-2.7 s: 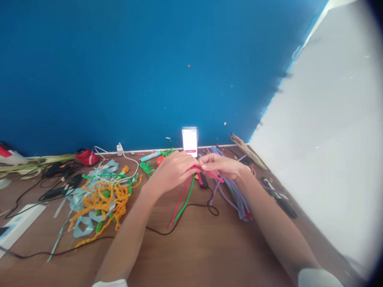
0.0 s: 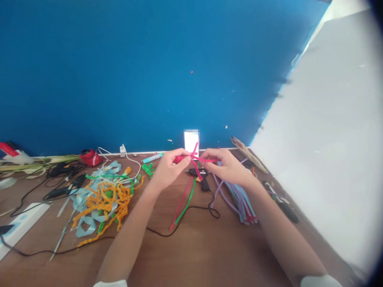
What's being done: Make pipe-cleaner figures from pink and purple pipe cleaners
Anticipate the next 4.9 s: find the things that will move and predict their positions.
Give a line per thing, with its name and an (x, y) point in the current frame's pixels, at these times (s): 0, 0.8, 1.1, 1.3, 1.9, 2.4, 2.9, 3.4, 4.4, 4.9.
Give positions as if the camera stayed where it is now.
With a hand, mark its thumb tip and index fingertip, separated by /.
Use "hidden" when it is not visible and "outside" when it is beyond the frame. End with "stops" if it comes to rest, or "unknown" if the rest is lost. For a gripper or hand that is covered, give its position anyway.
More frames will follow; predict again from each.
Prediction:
pink pipe-cleaner figure: (193, 159) (192, 164) (190, 167) (192, 169) (192, 155) (193, 162) (195, 154) (197, 157) (197, 156) (197, 159)
left hand: (192, 157)/(194, 160) (193, 166)/(191, 172) (193, 165)/(189, 172) (194, 162)/(186, 169) (193, 156)/(194, 160) (195, 160)/(190, 168) (195, 155)/(197, 156) (197, 159)/(200, 164) (196, 157)/(196, 165) (194, 162)/(194, 170)
right hand: (200, 163)/(199, 166) (195, 168)/(196, 167) (198, 165)/(192, 171) (199, 166)/(195, 169) (204, 148)/(202, 146) (200, 162)/(195, 166) (207, 148)/(206, 145) (199, 159)/(200, 158) (206, 147)/(203, 160) (197, 164)/(198, 162)

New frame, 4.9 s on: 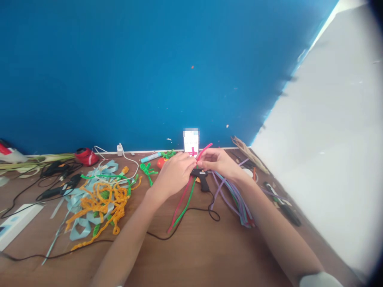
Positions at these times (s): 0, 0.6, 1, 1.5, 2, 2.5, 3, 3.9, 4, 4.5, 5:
left hand: (194, 163)/(194, 172) (197, 163)/(195, 172) (198, 165)/(195, 175) (203, 167)/(205, 171) (200, 167)/(200, 174) (196, 166)/(194, 176) (196, 164)/(193, 174) (196, 163)/(195, 171) (196, 164)/(194, 173) (199, 163)/(191, 172) (199, 160)/(198, 168)
right hand: (197, 165)/(198, 163) (198, 163)/(201, 169) (203, 164)/(199, 171) (201, 156)/(203, 161) (200, 170)/(205, 166) (198, 171)/(200, 169) (202, 161)/(198, 168) (197, 164)/(196, 162) (198, 166)/(197, 164) (206, 163)/(199, 169) (202, 155)/(201, 160)

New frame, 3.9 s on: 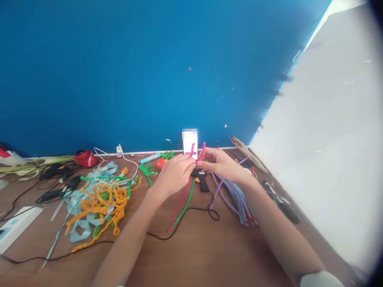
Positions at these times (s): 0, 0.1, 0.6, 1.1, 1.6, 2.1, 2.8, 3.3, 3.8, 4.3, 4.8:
right hand: (195, 164)/(194, 162) (196, 166)/(195, 164) (204, 162)/(197, 169) (200, 155)/(199, 160) (199, 164)/(196, 167) (198, 163)/(197, 165) (198, 165)/(202, 171) (201, 168)/(199, 168) (200, 165)/(198, 160) (198, 161)/(197, 160) (201, 159)/(195, 162)

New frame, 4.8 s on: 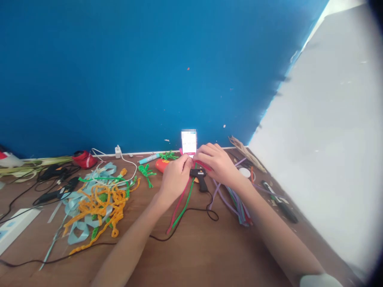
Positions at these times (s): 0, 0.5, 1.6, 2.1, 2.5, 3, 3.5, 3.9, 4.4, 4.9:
left hand: (192, 159)/(192, 169) (191, 158)/(192, 166) (195, 161)/(188, 169) (192, 161)/(194, 163) (191, 161)/(193, 159) (192, 160)/(192, 167) (196, 160)/(195, 168) (195, 158)/(191, 165) (192, 159)/(188, 170) (192, 157)/(191, 164)
right hand: (200, 159)/(194, 163) (198, 157)/(192, 157) (200, 163)/(194, 167) (197, 157)/(195, 156) (194, 161)/(193, 158) (194, 161)/(193, 163) (206, 159)/(194, 166) (201, 153)/(196, 153) (198, 162)/(195, 168) (200, 149)/(198, 152)

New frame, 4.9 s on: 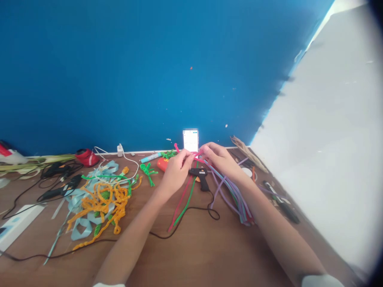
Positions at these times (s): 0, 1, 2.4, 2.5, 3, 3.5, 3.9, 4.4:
left hand: (194, 156)/(193, 163) (197, 157)/(192, 166) (196, 159)/(198, 155) (195, 160)/(198, 155) (197, 161)/(196, 161) (201, 160)/(201, 167) (199, 159)/(198, 166) (196, 159)/(197, 165)
right hand: (202, 148)/(200, 152) (201, 160)/(196, 164) (199, 155)/(202, 162) (200, 154)/(202, 162) (198, 158)/(198, 160) (203, 156)/(199, 160) (203, 159)/(199, 167) (196, 157)/(202, 166)

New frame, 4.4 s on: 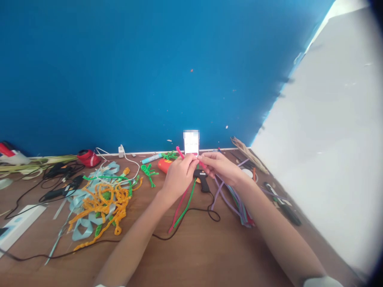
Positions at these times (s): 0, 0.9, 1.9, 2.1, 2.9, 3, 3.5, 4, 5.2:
pink pipe-cleaner figure: (197, 160) (194, 163) (192, 161) (193, 162) (195, 161) (196, 161) (191, 169) (196, 160) (193, 160)
left hand: (197, 160)/(197, 166) (196, 165)/(192, 172) (192, 161)/(195, 162) (194, 165)/(193, 173) (196, 161)/(197, 164) (195, 163)/(196, 166) (195, 163)/(186, 170) (196, 162)/(197, 165) (193, 162)/(197, 164)
right hand: (196, 158)/(203, 167) (204, 166)/(201, 172) (198, 159)/(202, 164) (196, 165)/(199, 168) (197, 156)/(203, 167) (197, 158)/(201, 167) (200, 165)/(199, 172) (202, 153)/(201, 164) (197, 160)/(200, 165)

